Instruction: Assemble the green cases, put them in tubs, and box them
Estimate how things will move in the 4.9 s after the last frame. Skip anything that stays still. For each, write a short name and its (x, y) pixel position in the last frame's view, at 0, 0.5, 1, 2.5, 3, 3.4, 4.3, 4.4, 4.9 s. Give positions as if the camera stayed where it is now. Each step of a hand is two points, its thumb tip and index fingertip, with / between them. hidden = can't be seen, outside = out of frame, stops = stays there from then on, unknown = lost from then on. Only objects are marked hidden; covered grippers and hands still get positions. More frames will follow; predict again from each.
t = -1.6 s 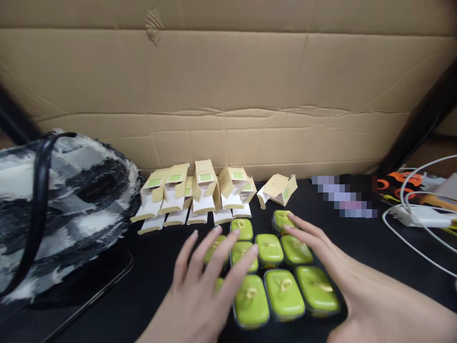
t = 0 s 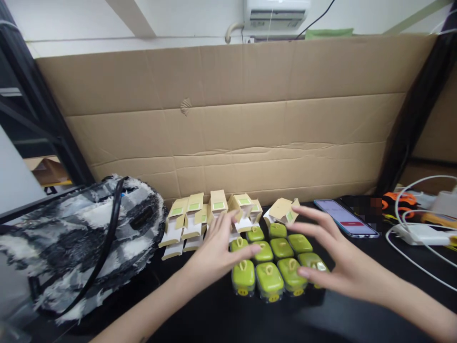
tan carton with green label: (218, 202) (218, 204) (238, 242) (251, 260) (253, 263) (255, 269) (305, 208) (307, 216) (306, 223)
tan carton with green label: (194, 210) (194, 210) (194, 210) (194, 210) (194, 210) (194, 210) (194, 210) (196, 206) (203, 215)
left hand: (251, 242)/(239, 211) (219, 211)/(218, 204) (223, 250)/(231, 240) (238, 321)/(254, 276) (239, 311)/(262, 299) (249, 319)/(262, 309) (191, 233)/(196, 227) (189, 234)/(194, 233) (194, 235)/(202, 228)

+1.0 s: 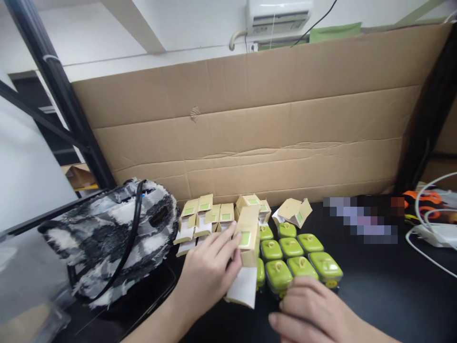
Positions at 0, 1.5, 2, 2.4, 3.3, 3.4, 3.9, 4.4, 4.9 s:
tan carton with green label: (247, 238) (260, 255) (262, 258) (264, 263) (313, 206) (316, 215) (315, 221) stops
tan carton with green label: (205, 210) (205, 210) (205, 210) (205, 210) (205, 210) (207, 206) (214, 213) (268, 248) (262, 254)
left hand: (233, 246)/(241, 237) (250, 313)/(263, 270) (250, 304)/(271, 292) (259, 311)/(271, 301) (203, 231)/(207, 226) (200, 232)/(205, 232) (206, 232)/(213, 226) unknown
right hand: (288, 329)/(271, 314) (292, 299)/(281, 298) (297, 304)/(284, 305) (304, 320)/(281, 314) (320, 214)/(322, 202) (322, 218)/(319, 209) (347, 211)/(347, 183) (299, 322)/(277, 260) (300, 316)/(275, 292)

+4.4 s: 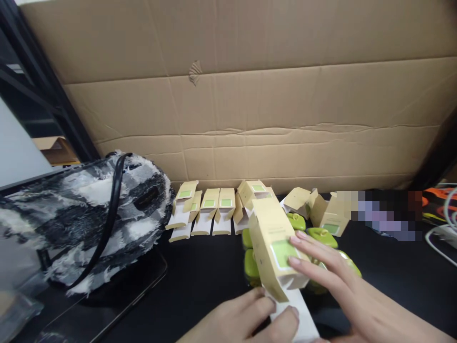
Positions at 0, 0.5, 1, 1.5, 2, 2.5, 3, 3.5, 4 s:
tan carton with green label: (277, 244) (270, 251) (272, 260) (275, 260) (273, 267) (354, 235) (356, 224) (354, 226) (352, 229)
tan carton with green label: (186, 196) (186, 196) (186, 196) (186, 196) (186, 196) (186, 196) (188, 192) (193, 195) (244, 207)
right hand: (308, 329)/(290, 260) (311, 324)/(284, 297) (314, 304)/(295, 276) (316, 304)/(299, 295) (317, 313)/(302, 296) (360, 253)/(334, 224) (374, 225)/(352, 217) unknown

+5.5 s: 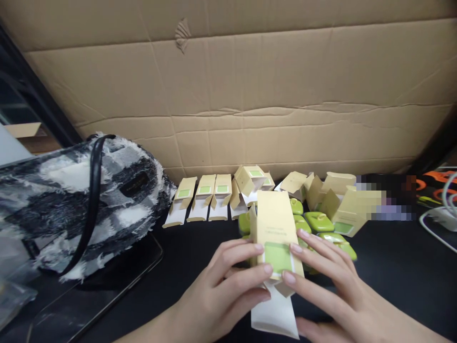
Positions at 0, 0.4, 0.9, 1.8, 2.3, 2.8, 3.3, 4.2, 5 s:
tan carton with green label: (275, 238) (274, 234) (275, 237) (276, 241) (277, 243) (292, 244) (350, 181) (442, 161) (451, 188)
left hand: (262, 291)/(274, 274) (252, 283)/(276, 264) (253, 282)/(273, 265) (259, 291)/(270, 257) (257, 291)/(275, 276) (248, 275)/(249, 232) (219, 219)/(221, 200) (185, 217)/(195, 214) (179, 225)/(183, 221)
right hand: (299, 298)/(282, 279) (308, 295)/(292, 261) (320, 296)/(287, 291) (305, 290)/(289, 260) (316, 299)/(291, 294) (345, 275)/(319, 251) (379, 234)/(362, 214) (393, 193)/(398, 172) (421, 209)/(415, 202)

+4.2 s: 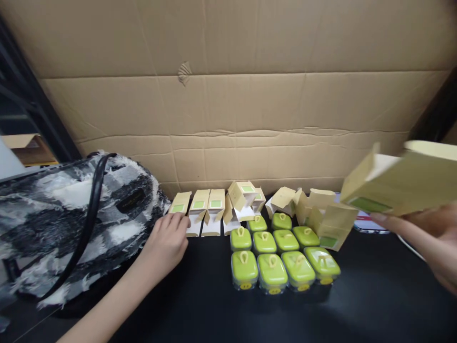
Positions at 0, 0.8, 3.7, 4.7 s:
tan carton with green label: (396, 183) (413, 205) (350, 228) (350, 228)
tan carton with green label: (179, 205) (178, 208) (261, 255) (265, 258)
left hand: (178, 233)/(189, 230) (171, 241)/(176, 237) (247, 299)/(269, 290) (258, 307)/(270, 293)
right hand: (362, 210)/(366, 191) (391, 224)/(388, 218) (310, 315)/(289, 312) (300, 298)/(279, 280)

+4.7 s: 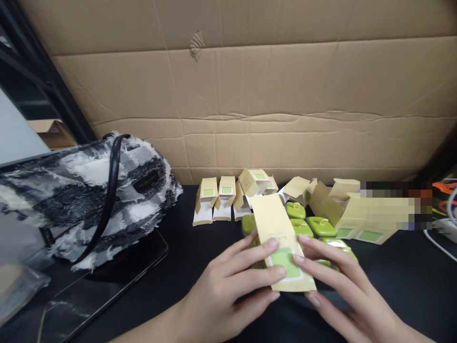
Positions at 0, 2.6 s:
tan carton with green label: (280, 243) (384, 244)
tan carton with green label: (208, 191) (204, 204)
left hand: (273, 288)/(285, 276) (204, 207)/(206, 203)
right hand: (315, 284)/(294, 265) (332, 307)/(312, 312)

